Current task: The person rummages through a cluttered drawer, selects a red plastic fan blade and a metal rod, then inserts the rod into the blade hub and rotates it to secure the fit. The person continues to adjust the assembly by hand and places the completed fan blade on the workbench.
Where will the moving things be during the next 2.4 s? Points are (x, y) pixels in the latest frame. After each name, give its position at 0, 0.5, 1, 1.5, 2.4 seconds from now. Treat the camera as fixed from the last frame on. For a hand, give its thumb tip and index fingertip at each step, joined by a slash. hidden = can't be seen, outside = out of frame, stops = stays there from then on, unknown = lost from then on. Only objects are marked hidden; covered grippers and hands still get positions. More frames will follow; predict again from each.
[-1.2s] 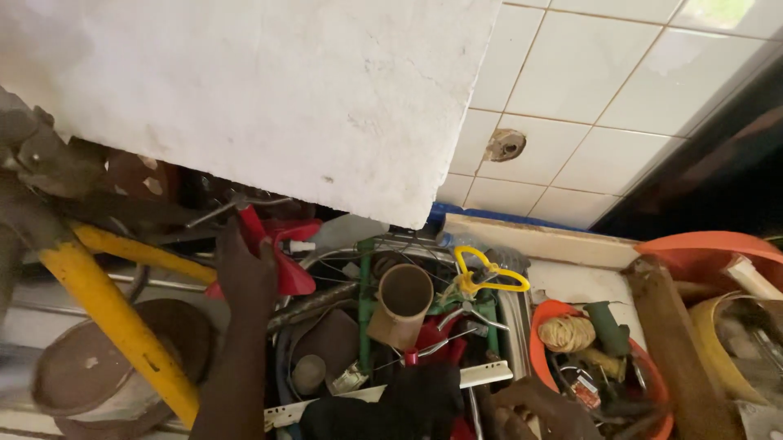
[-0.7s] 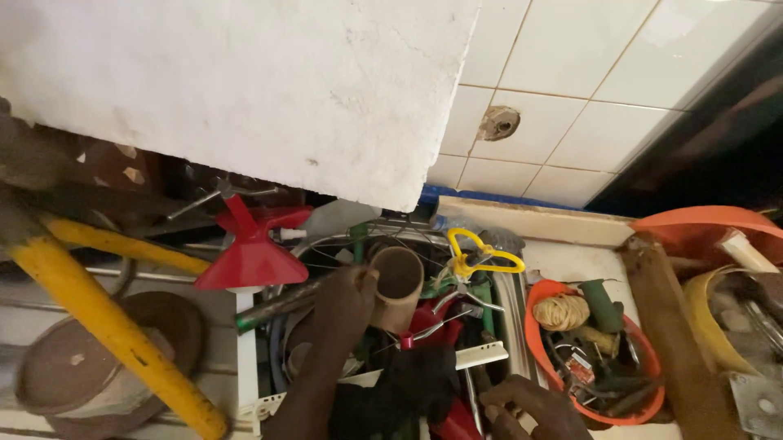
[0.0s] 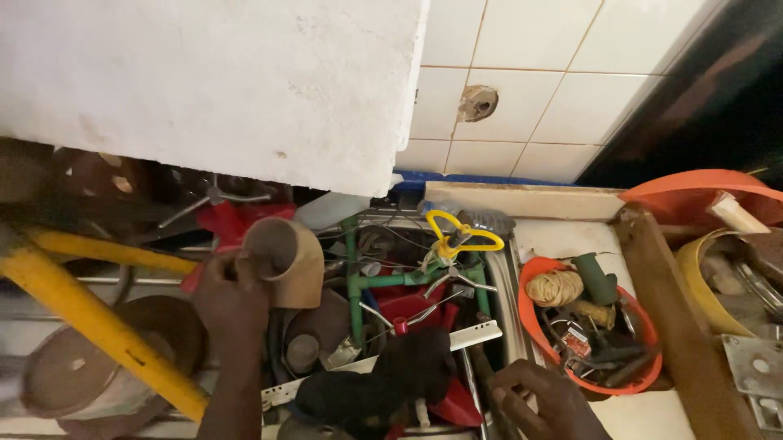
beige pipe elbow: (288, 262) (304, 259) (315, 258) stops
black cloth: (382, 380) (382, 380) (382, 380) (433, 358) (522, 352)
white metal drawer rail: (358, 368) (358, 368) (358, 368) (358, 368) (411, 343)
left hand: (240, 254)/(237, 256) (263, 252)/(253, 245) (429, 351)/(418, 318) (411, 375)/(393, 310) (381, 326)/(386, 310)
right hand: (499, 391)/(494, 381) (509, 403)/(501, 389) (522, 404)/(516, 390) (530, 412)/(524, 399) (512, 367)/(524, 337)

